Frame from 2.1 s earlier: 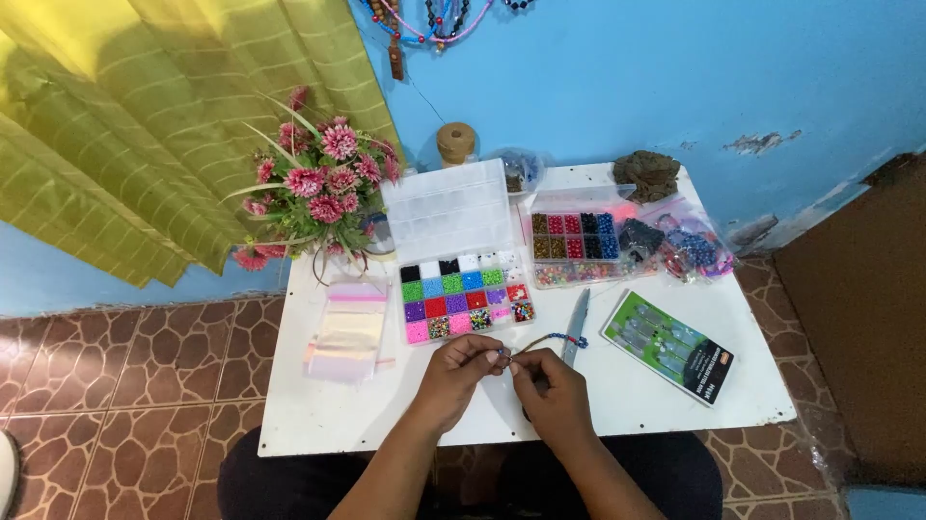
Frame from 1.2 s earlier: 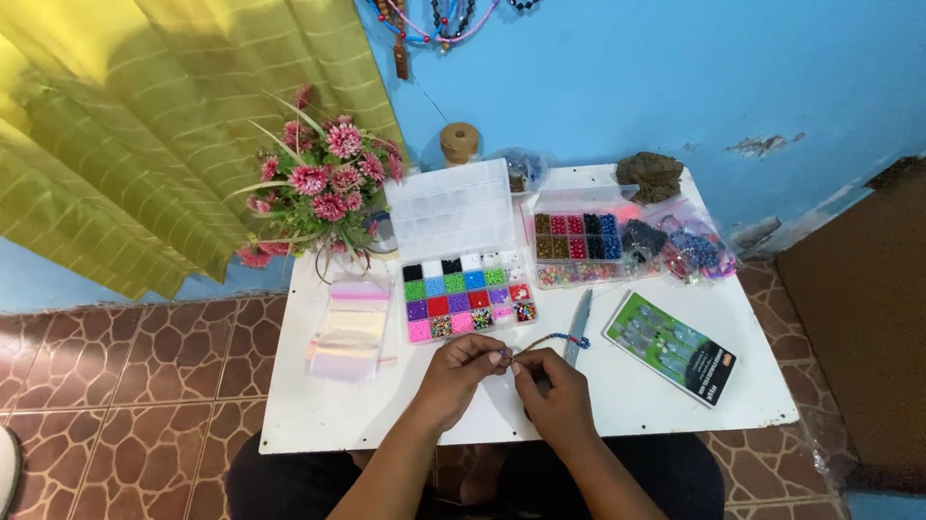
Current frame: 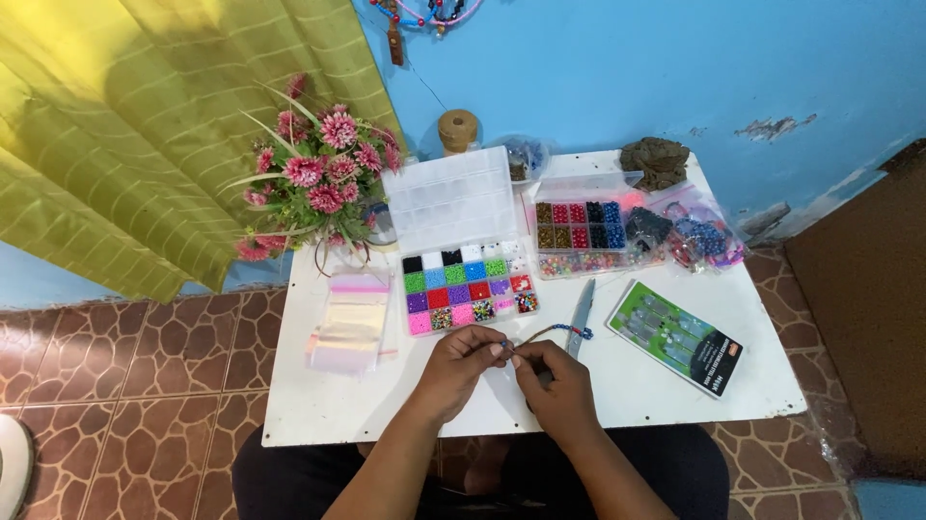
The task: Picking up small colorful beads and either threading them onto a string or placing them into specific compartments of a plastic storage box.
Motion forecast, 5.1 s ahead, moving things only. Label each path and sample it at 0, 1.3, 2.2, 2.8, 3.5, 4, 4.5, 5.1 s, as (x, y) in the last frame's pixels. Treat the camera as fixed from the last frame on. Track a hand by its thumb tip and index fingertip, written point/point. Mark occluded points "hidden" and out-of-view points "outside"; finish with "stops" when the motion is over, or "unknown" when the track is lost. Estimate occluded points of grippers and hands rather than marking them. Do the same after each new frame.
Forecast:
string of blue, red and gold beads: (550, 328) (553, 328) (545, 330) (545, 339) (510, 347) (526, 340) (545, 334) (545, 333)
left hand: (498, 348)/(504, 342) (505, 355)/(506, 351) (490, 339)/(501, 333) (546, 352)/(548, 340) (482, 363)/(488, 350) (532, 302)/(537, 293) (617, 240)/(616, 227) (612, 236)/(619, 228)
right hand: (517, 361)/(515, 357) (513, 366)/(511, 350) (599, 285)/(596, 284) (712, 224)/(713, 225) (647, 259)/(646, 263) (653, 281)/(649, 282) stops

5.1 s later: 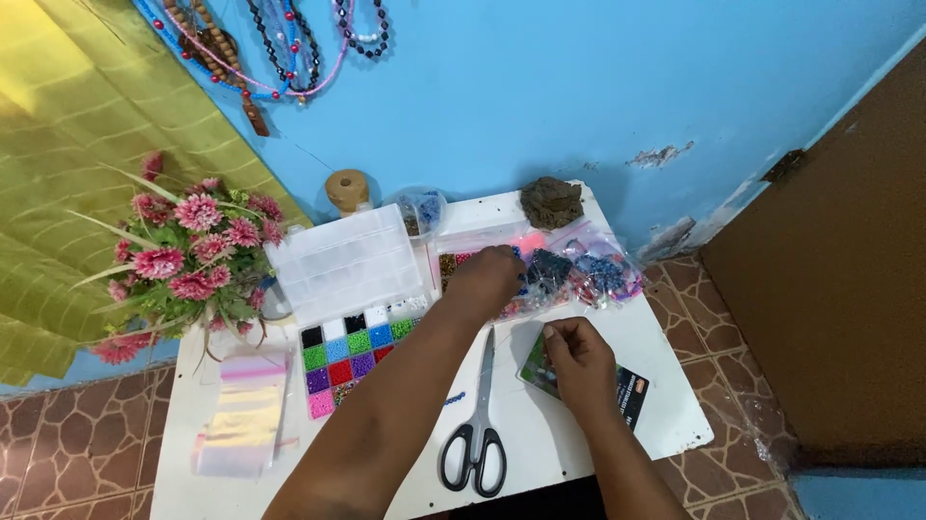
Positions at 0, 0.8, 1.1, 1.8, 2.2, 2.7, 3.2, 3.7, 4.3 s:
string of blue, red and gold beads: (453, 399) (449, 399) (441, 403) (432, 411) (418, 419) hidden hidden hidden hidden
small blue beads: hidden hidden (520, 264) (441, 370) (422, 386) (420, 400) (422, 398) (425, 396) (430, 400)
left hand: (514, 284)/(522, 274) (514, 277)/(522, 274) (516, 272)/(525, 267) (434, 376)/(436, 365) (418, 387)/(420, 377) (413, 401)/(415, 395) (415, 398)/(417, 390) (416, 398)/(418, 385) (424, 404)/(424, 392)
right hand: (553, 332)/(545, 333) (555, 333)/(546, 333) (555, 332)/(546, 332) (486, 371)/(482, 372) (440, 406)/(437, 405) (435, 408)/(434, 408) (430, 419)/(431, 420) stops

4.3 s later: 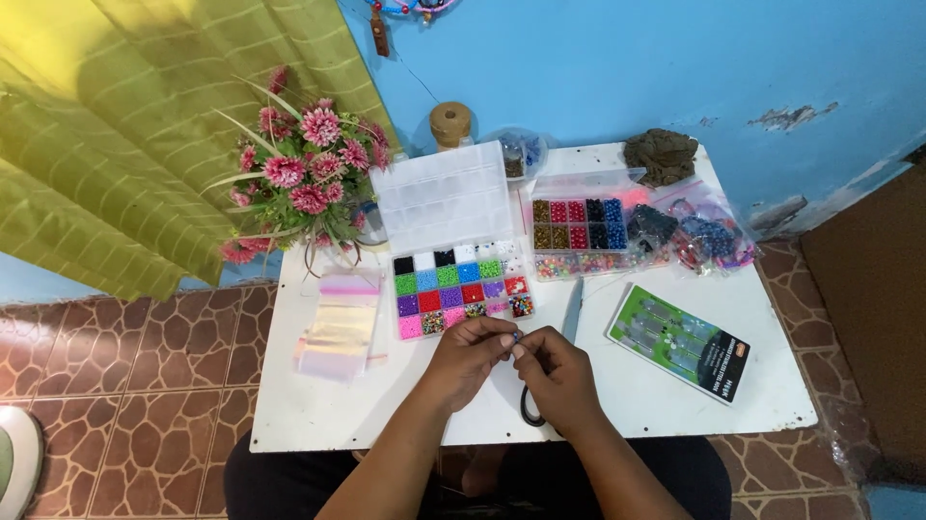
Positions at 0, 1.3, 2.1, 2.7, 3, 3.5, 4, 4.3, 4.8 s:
left hand: (510, 340)/(511, 329) (512, 337)/(515, 334) (498, 331)/(497, 312) (497, 335)/(495, 307) stops

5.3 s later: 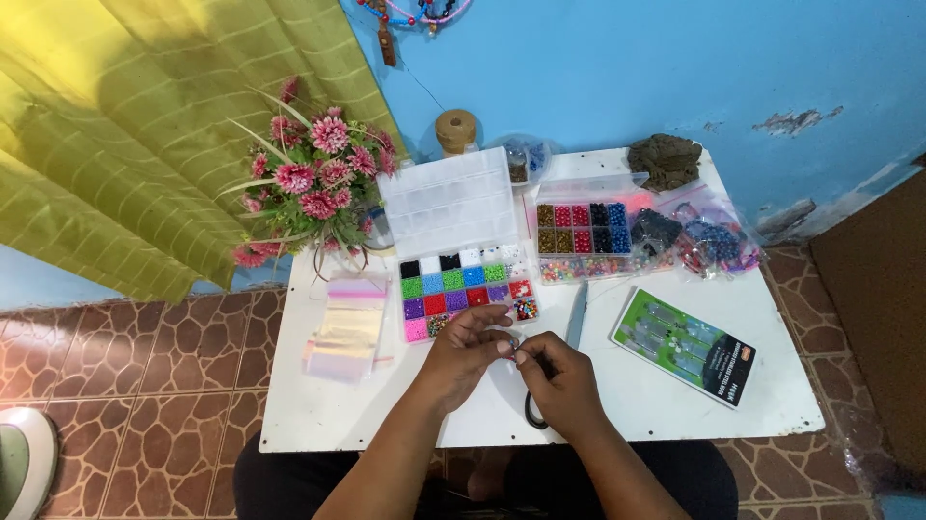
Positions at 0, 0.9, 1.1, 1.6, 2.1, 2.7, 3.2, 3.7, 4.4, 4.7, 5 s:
string of blue, red and gold beads: (508, 358) (507, 357) (505, 357) (500, 357) (495, 360) (502, 345) (518, 356) (528, 351) (476, 356) (474, 360) (483, 359)
left hand: (507, 348)/(505, 313) (506, 345)/(509, 313) (506, 343)/(509, 308) (510, 339)/(513, 313) (504, 320)/(507, 286) (489, 359)/(493, 357) (430, 382)/(438, 372) (529, 365)/(532, 317) (448, 380)/(453, 368) (439, 385)/(447, 368) (438, 385)/(448, 370)
right hand: (519, 356)/(517, 362) (518, 356)/(518, 362) (518, 355)/(516, 360) (528, 352)/(516, 350) (526, 326)/(520, 328) (652, 255)/(652, 260) (647, 275)/(641, 276) (573, 268)/(568, 269) (645, 256)/(642, 260) (630, 276)/(626, 281) (643, 281)/(641, 286)

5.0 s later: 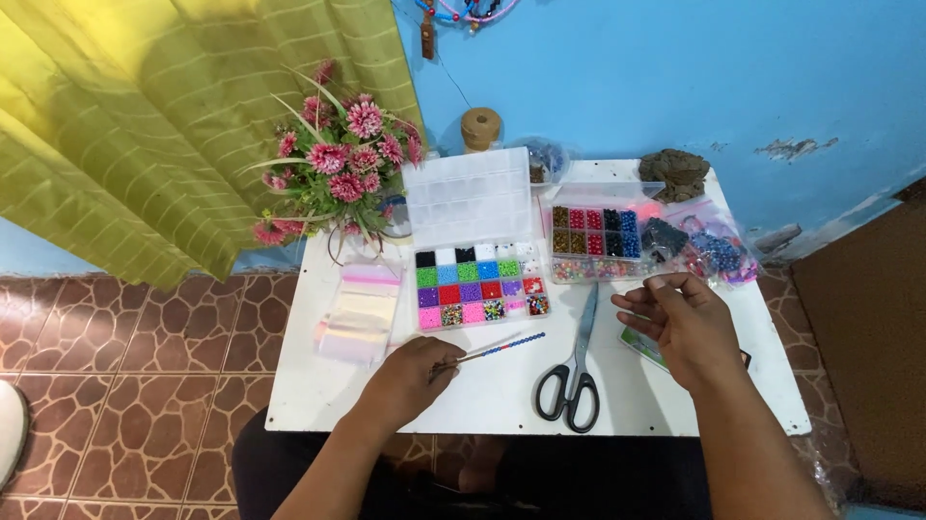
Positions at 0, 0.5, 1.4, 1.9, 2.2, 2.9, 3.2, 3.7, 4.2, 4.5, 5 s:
string of blue, red and gold beads: (498, 348) (502, 358) (551, 344) (555, 342) (552, 342) (548, 344) (530, 349) (523, 353) hidden hidden hidden
small blue beads: hidden hidden hidden hidden hidden hidden hidden hidden (511, 327) (518, 342) (532, 344)
left hand: (451, 372)/(461, 358) (453, 369)/(458, 354) (628, 242)/(632, 232) (617, 234)/(619, 228) (623, 230)/(627, 232) (623, 243)/(627, 237) (640, 241)/(630, 231) (528, 304)/(529, 297) (511, 328)/(506, 325) (517, 342)/(517, 336) (529, 347)/(528, 338)
right hand: (656, 283)/(654, 287) (659, 292)/(655, 301) (658, 301)/(648, 301) (661, 300)/(649, 302) (661, 300)/(649, 302) (661, 301)/(649, 303) (661, 299)/(649, 303) (643, 307)/(633, 309) (554, 340)/(549, 344) (546, 353)/(540, 356) (558, 361)/(552, 367)

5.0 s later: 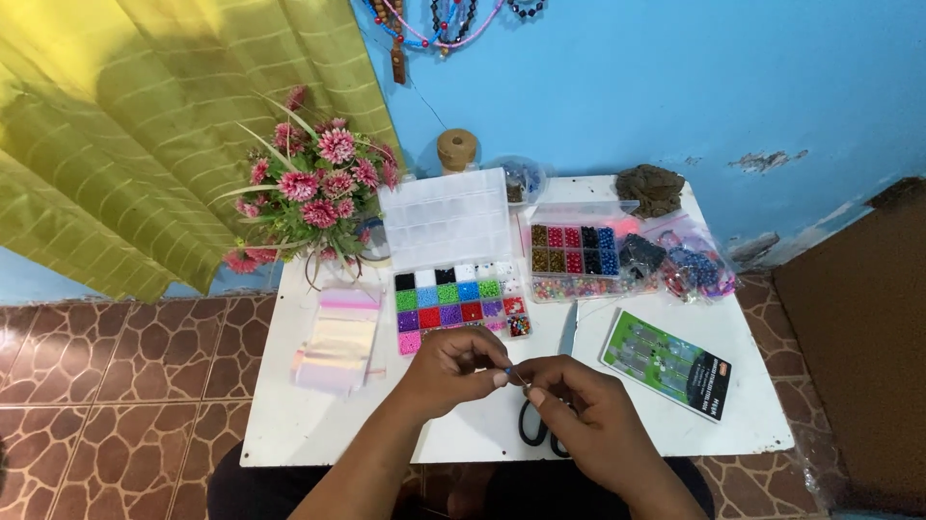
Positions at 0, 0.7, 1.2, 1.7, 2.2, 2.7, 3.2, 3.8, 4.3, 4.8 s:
string of blue, red and gold beads: hidden hidden hidden (482, 384) (485, 381) (486, 383) (487, 383) (492, 390) (511, 401) (503, 414)
small blue beads: (509, 373) (514, 380) (517, 384) (521, 390) hidden hidden hidden hidden hidden (510, 384)
left hand: (506, 375)/(505, 366) (510, 381)/(511, 371) (514, 386)/(515, 377) (518, 390)/(519, 382) (523, 393)/(526, 382) (527, 395)/(529, 383) (528, 388)/(530, 381) (513, 381)/(513, 381) (505, 376)/(504, 367) (506, 386)/(504, 365)

